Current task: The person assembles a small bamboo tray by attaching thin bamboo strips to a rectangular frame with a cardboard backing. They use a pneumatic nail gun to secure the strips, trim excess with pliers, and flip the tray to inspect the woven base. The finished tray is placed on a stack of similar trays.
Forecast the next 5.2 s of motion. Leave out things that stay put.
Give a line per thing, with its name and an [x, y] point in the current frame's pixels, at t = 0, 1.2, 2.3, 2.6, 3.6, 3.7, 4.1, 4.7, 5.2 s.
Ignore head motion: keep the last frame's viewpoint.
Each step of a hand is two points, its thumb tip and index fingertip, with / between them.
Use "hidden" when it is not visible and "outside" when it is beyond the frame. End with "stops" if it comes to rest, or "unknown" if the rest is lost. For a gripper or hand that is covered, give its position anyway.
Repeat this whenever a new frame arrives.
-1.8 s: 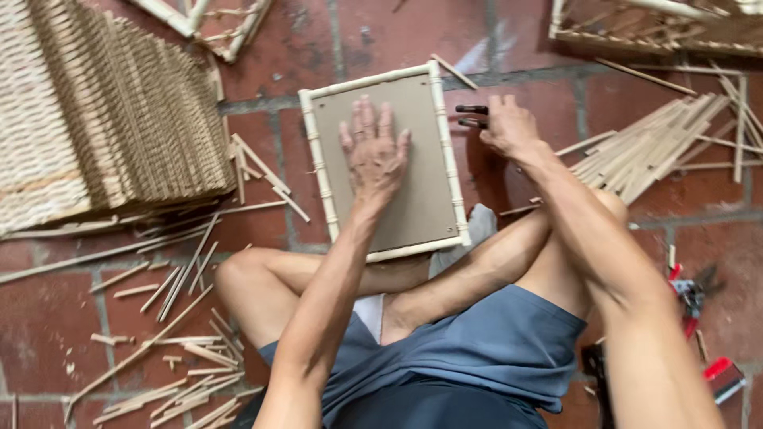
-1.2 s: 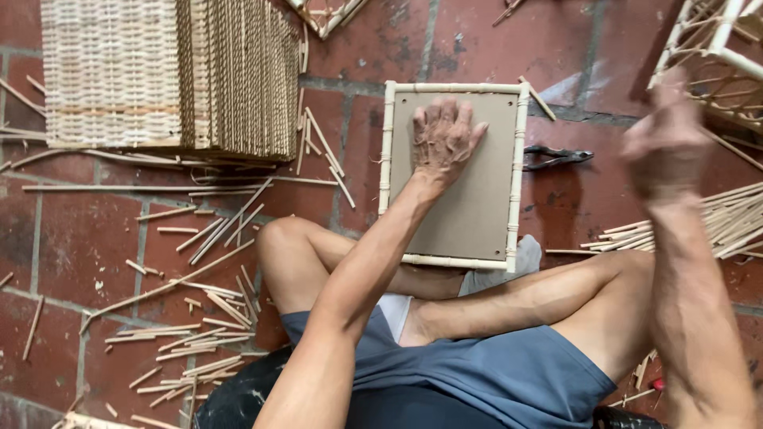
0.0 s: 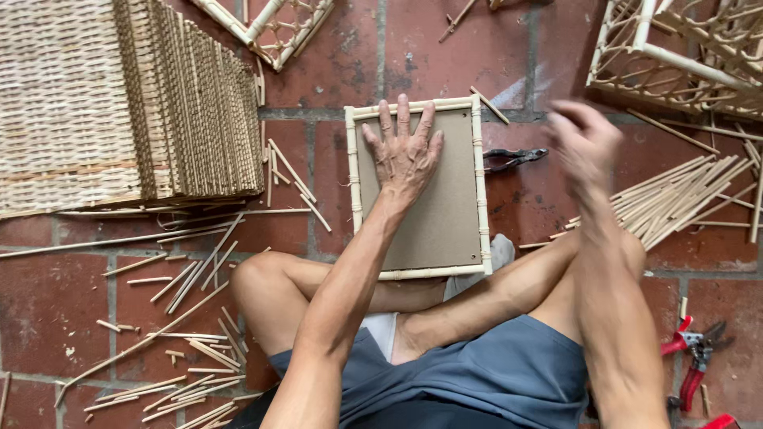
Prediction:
black pneumatic nail gun: hidden [722, 352] [505, 147] [497, 152] [464, 147] [464, 147] [429, 149] [405, 149] [426, 166]
left hand: [439, 137]/[429, 103] [444, 135]/[433, 102] [443, 132]/[435, 99] [436, 135]/[434, 100] [414, 134]/[394, 95] [389, 132]/[371, 103] [383, 126]/[369, 95] [379, 141]/[366, 99] [372, 137]/[367, 96]
right hand: [557, 123]/[557, 112] [691, 355]/[728, 332] [508, 160]/[496, 133] [499, 163]/[488, 141] [477, 154]/[460, 136] [477, 154]/[460, 137] [444, 154]/[429, 135] [423, 153]/[406, 134] [458, 168]/[432, 141]

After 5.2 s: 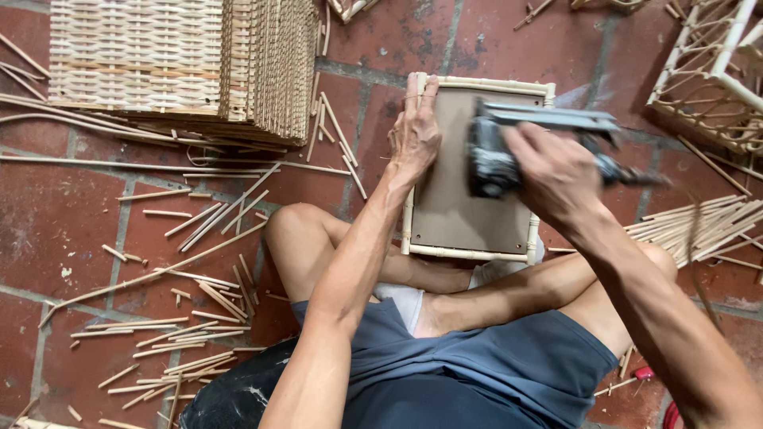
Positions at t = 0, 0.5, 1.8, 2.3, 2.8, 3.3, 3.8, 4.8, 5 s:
bamboo tray with cardboard base: [476, 168] [476, 168] [437, 167] [454, 169] stops
black pliers: [569, 167] [569, 167] [551, 166] [562, 150] [546, 128] [585, 159] [577, 165] stops
black pneumatic nail gun: [536, 151] [660, 425] [599, 422] stops
left hand: [425, 116]/[432, 73] [481, 159]/[509, 125] [398, 92]/[391, 109] [423, 105]/[419, 93] [466, 129]/[476, 106] [479, 127]/[466, 87] [480, 121]/[474, 111] [483, 107]/[477, 84] [477, 101]/[475, 75]
right hand: [523, 163]/[507, 131] outside/[676, 413] [548, 177]/[548, 147] [552, 169]/[571, 157] [515, 131]/[519, 123] [555, 175]/[570, 171] [688, 169]/[689, 162] [515, 76]/[515, 75] [509, 98]/[514, 96]

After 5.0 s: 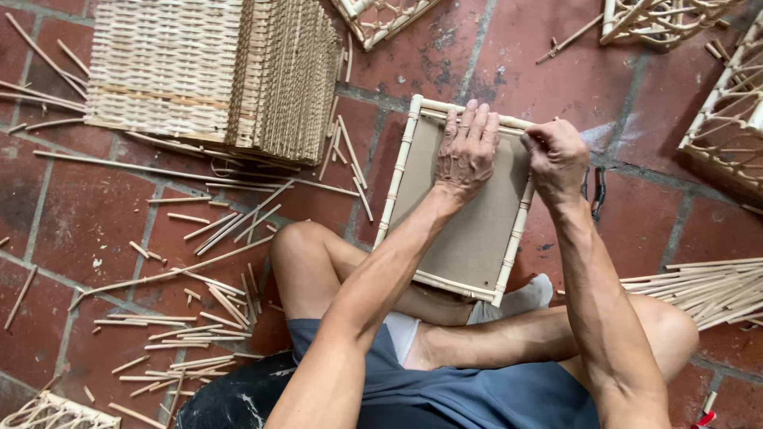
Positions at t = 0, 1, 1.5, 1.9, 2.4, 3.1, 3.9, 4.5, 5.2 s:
black pneumatic nail gun: outside outside outside outside outside [574, 194] [571, 190] [567, 194] [551, 187]
short bamboo strip: [475, 119] [488, 127] [490, 131] [489, 126] [485, 125] stops
left hand: [491, 136]/[491, 109] [496, 144]/[497, 121] [500, 151]/[508, 128] [512, 148]/[519, 128] [512, 150]/[519, 127] [512, 153]/[521, 126] [510, 151]/[523, 126] [510, 153]/[523, 125] [490, 135]/[490, 99]
right hand: [525, 135]/[530, 134] [657, 203]/[655, 198] outside outside outside [573, 208]/[575, 208] [570, 204]/[571, 184] [570, 205]/[575, 207] [554, 196]/[555, 191]

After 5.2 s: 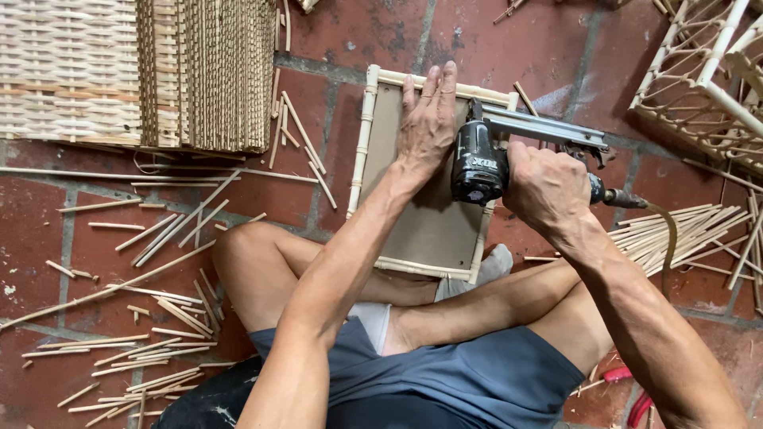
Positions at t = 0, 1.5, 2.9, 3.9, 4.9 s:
black pneumatic nail gun: [522, 161] [438, 144] [679, 342] hidden hidden
thin bamboo strip: hidden hidden hidden [207, 165] [263, 159]
left hand: [448, 102]/[446, 63] [400, 89]/[405, 65] [359, 97]/[350, 87] [232, 181]/[228, 166] [255, 146]/[253, 147]
right hand: [517, 164]/[518, 159] [458, 150]/[462, 146] [662, 341]/[679, 335] [320, 372]/[307, 339] [337, 362]/[314, 331]

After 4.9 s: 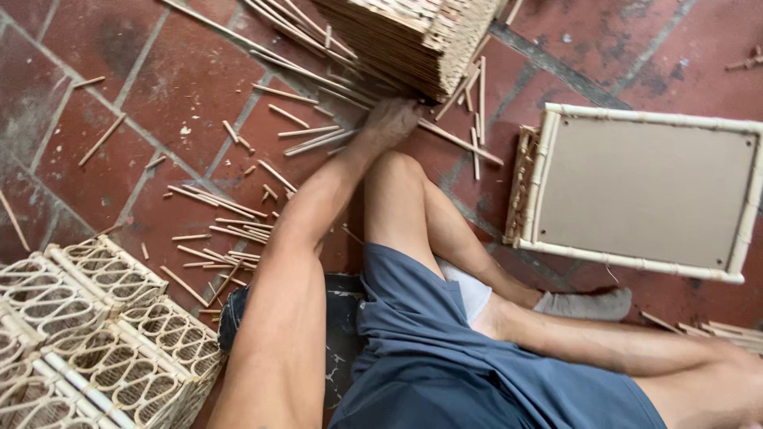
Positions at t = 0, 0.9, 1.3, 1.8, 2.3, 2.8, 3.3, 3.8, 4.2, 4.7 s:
bamboo tray with cardboard base: [644, 191] [644, 191] [644, 191] [644, 191] [644, 191] [627, 202] [631, 213] stops
long thin bamboo strip: hidden [526, 262] [504, 254] [509, 232] [512, 236] [510, 229] [509, 223] [507, 226] [507, 229] [499, 239]
thin bamboo strip: [423, 123] [615, 285] [572, 265] [593, 248] [595, 253] [584, 236] [595, 245] [599, 249] [603, 253] [617, 272]
left hand: [423, 108]/[419, 109] [491, 263]/[511, 246] [541, 254]/[555, 245] [550, 230]/[568, 228] [623, 258]/[645, 254] [559, 237]/[573, 231] [510, 232]/[512, 221] [515, 237]/[513, 230] [510, 239]/[507, 233] [486, 241]/[487, 235]
right hand: [435, 329]/[417, 292] [627, 268]/[624, 260] [691, 292]/[696, 279] [703, 287]/[701, 278] [701, 275]/[687, 269] [691, 248]/[686, 255] [702, 252]/[696, 259] [703, 256]/[698, 262] [700, 262]/[692, 269] [751, 294]/[751, 284]

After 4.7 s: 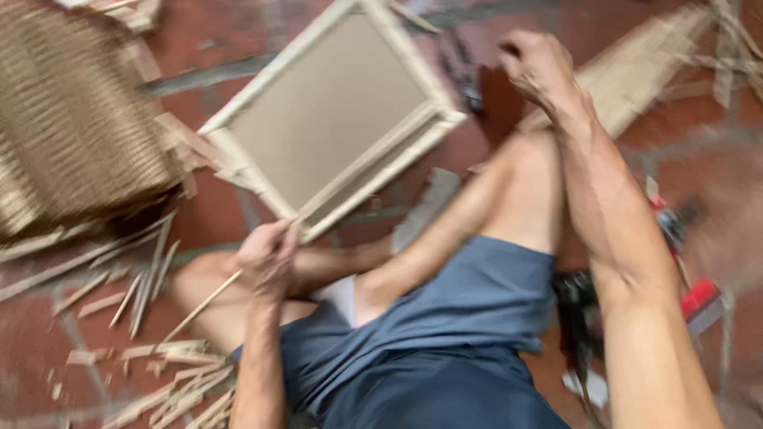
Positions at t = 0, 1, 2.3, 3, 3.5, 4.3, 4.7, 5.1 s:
bamboo tray with cardboard base: [331, 117] [331, 117] [331, 117] [331, 117] [316, 111] [327, 126] stops
red-handled pruning shears: [668, 232] [602, 196] [547, 195] [642, 244] [637, 200] stops
long thin bamboo strip: [298, 217] [292, 189] [430, 104] [401, 153] [271, 161] [380, 221] [294, 177] [207, 132]
thin bamboo strip: [364, 164] [335, 148] [471, 83] [471, 83] [471, 83] [472, 44] outside [258, 74]
left hand: [294, 227]/[288, 222] [275, 213]/[268, 213] [219, 225]/[208, 215] [396, 167]/[390, 157] [270, 198]/[265, 190] [377, 229]/[376, 221] [227, 162]/[224, 157] [198, 136]/[197, 134]
right hand: [506, 55]/[502, 46] [579, 213]/[586, 202] [526, 217]/[531, 213] [652, 206]/[679, 194] [435, 93]/[430, 88] [510, 64]/[510, 66] [517, 41]/[512, 39] [365, 58]/[367, 52]

